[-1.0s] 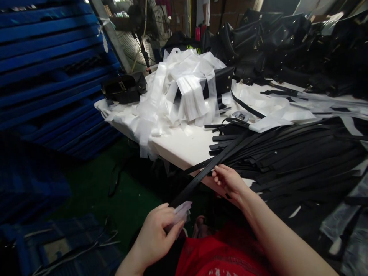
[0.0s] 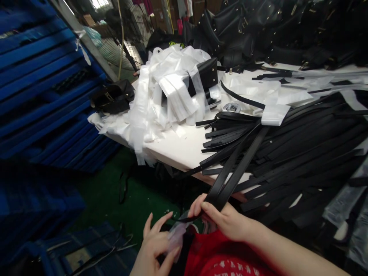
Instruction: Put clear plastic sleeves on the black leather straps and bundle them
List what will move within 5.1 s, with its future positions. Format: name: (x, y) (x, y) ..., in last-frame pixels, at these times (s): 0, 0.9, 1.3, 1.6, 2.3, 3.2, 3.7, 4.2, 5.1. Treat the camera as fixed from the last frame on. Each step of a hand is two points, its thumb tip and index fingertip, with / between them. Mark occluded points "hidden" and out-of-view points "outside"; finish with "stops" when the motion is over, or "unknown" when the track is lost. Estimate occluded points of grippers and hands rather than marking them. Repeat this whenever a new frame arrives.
black leather straps: (221, 192) (233, 207) (248, 199) (254, 198) (283, 206) (267, 188) (273, 196) (278, 189) outside
clear plastic sleeve: (177, 236) outside (251, 257) (255, 258) (263, 261) (263, 265) (256, 271) (278, 271) outside
left hand: (177, 249)/(180, 251) outside outside outside outside outside outside outside outside
right hand: (204, 201)/(196, 217) (228, 200)/(227, 205) (250, 208)/(250, 214) (265, 205)/(254, 186) (308, 231)/(297, 229) (266, 209)/(265, 212) (323, 204)/(305, 195) (273, 200)/(272, 201) outside

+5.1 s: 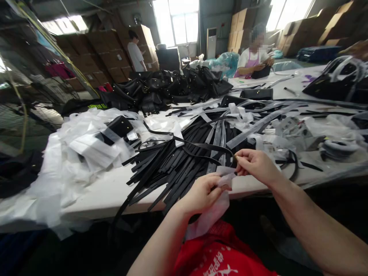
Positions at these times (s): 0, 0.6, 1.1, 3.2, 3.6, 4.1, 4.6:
black leather straps: (225, 152) (230, 145) (219, 149) (183, 167) (175, 178) (172, 180) (171, 178)
clear plastic sleeve: (214, 207) (223, 199) (216, 192) (170, 217) (163, 230) (160, 234) (159, 238)
thread snips: hidden hidden hidden hidden (197, 198) (187, 198) (188, 189)
left hand: (228, 190)/(232, 194) (230, 173)/(234, 174) (217, 170)/(220, 172) (171, 206)/(175, 207) (162, 216)/(169, 219) (159, 226)/(168, 230) (155, 230)/(163, 237)
right hand: (234, 161)/(235, 162) (246, 151)/(244, 155) (245, 169)/(245, 175) unknown

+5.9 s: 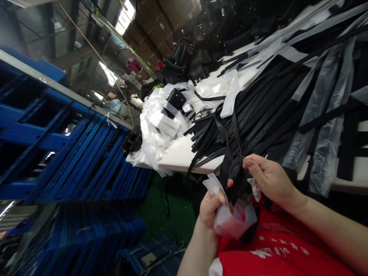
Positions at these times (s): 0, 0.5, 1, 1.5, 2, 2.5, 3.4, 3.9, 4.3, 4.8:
black leather straps: (231, 152) (232, 153) (231, 154) (233, 153) (234, 152) (235, 152) (234, 154) (233, 153) (234, 154) (240, 153)
clear plastic sleeve: (230, 212) (227, 208) (228, 210) (228, 209) (229, 209) (231, 209) (231, 208) (231, 206) (235, 208) (239, 210)
thread snips: (247, 163) (249, 169) (244, 169) (252, 174) (254, 176) (255, 177) (254, 174) (253, 174) (250, 173) (255, 160)
left hand: (219, 197)/(224, 200) (220, 197)/(226, 202) (220, 200)/(226, 205) (221, 198)/(227, 203) (223, 198)/(229, 203) (224, 199)/(230, 205) (226, 197)/(233, 202) (226, 196)/(233, 202) (232, 198)/(240, 204) (237, 200)/(245, 208)
right hand: (247, 160)/(244, 169) (248, 174)/(248, 178) (243, 174)/(244, 177) (248, 181)/(252, 183) (249, 182)/(256, 185) (250, 183)/(258, 187) (249, 181)/(250, 178) (248, 179)/(253, 181) (247, 177)/(246, 175) (254, 165)/(253, 167)

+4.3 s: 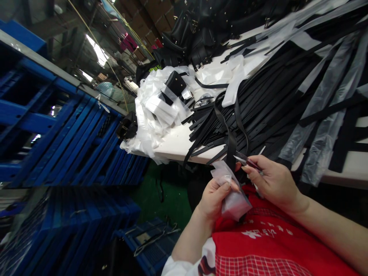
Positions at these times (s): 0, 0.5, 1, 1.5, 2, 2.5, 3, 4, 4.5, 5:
black leather straps: (235, 143) (241, 142) (238, 145) (239, 145) (242, 146) (241, 142) (243, 144) stops
thread snips: (248, 163) (255, 149) (258, 167) (258, 168) (255, 173) (259, 171) (254, 172) (258, 173) stops
left hand: (230, 185)/(236, 191) (234, 187)/(240, 195) (218, 184)/(219, 193) (216, 183)/(216, 194) (220, 183)/(217, 194) (218, 180)/(216, 191) (217, 182)/(214, 191) (214, 179)/(213, 188) (215, 180)/(216, 189) (217, 179)/(217, 189)
right hand: (246, 166)/(244, 164) (254, 154)/(252, 156) (257, 171)/(259, 176) (258, 175)/(261, 176) (254, 181)/(256, 178) (257, 180)/(261, 175) (253, 179)/(259, 175) (261, 179)/(262, 172) (261, 179)/(265, 175) (261, 181)/(265, 176)

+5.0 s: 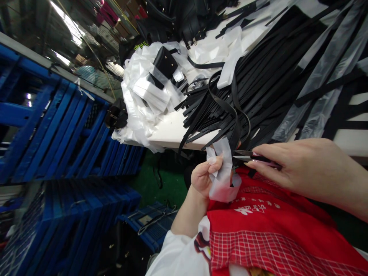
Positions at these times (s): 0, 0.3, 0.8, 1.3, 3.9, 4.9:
black leather straps: (239, 126) (240, 126) (241, 125) (237, 125) (216, 123) (160, 188)
clear plastic sleeve: (223, 173) (223, 174) (223, 173) (223, 175) (210, 167) (168, 234)
thread snips: (252, 156) (252, 158) (252, 158) (259, 143) hidden hidden
left hand: (211, 161)/(211, 172) (211, 161)/(212, 172) (213, 161)/(212, 171) (211, 165)/(211, 173) (205, 163)/(206, 171) (165, 237)/(174, 236)
right hand: (254, 161)/(258, 157) (255, 160)/(260, 158) (252, 162)/(256, 157) (260, 148)/(261, 147) (278, 106)/(279, 112) (151, 175)/(169, 177)

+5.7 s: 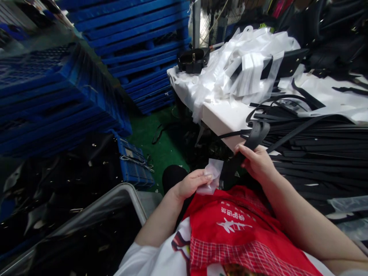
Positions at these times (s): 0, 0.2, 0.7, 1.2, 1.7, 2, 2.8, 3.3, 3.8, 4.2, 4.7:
black leather straps: (253, 140) (250, 140) (275, 137) (273, 138) (284, 141) (284, 139) (264, 144) (260, 144) (254, 146) (251, 138) (246, 142)
clear plastic sleeve: (211, 176) (212, 175) (216, 179) (220, 181) (219, 179) (220, 181) (225, 180) (228, 181) (225, 183) (215, 176) (220, 170)
left hand: (213, 177)/(205, 185) (215, 174)/(213, 183) (220, 182)/(226, 181) (224, 187)/(230, 189) (227, 188)/(228, 191) (225, 191)/(227, 196) (233, 182)/(230, 189) (239, 193)/(237, 192) (241, 170)/(238, 178) (221, 161)/(217, 173) (231, 171)/(213, 173)
right hand: (238, 147)/(235, 151) (239, 145)/(231, 154) (282, 128)/(262, 142) (281, 132)/(260, 144) (299, 140)/(269, 151) (298, 141)/(268, 152) (259, 143)/(249, 154) (249, 148)/(245, 157) (233, 158)/(233, 160) (250, 154)/(244, 151) (229, 166)/(231, 171)

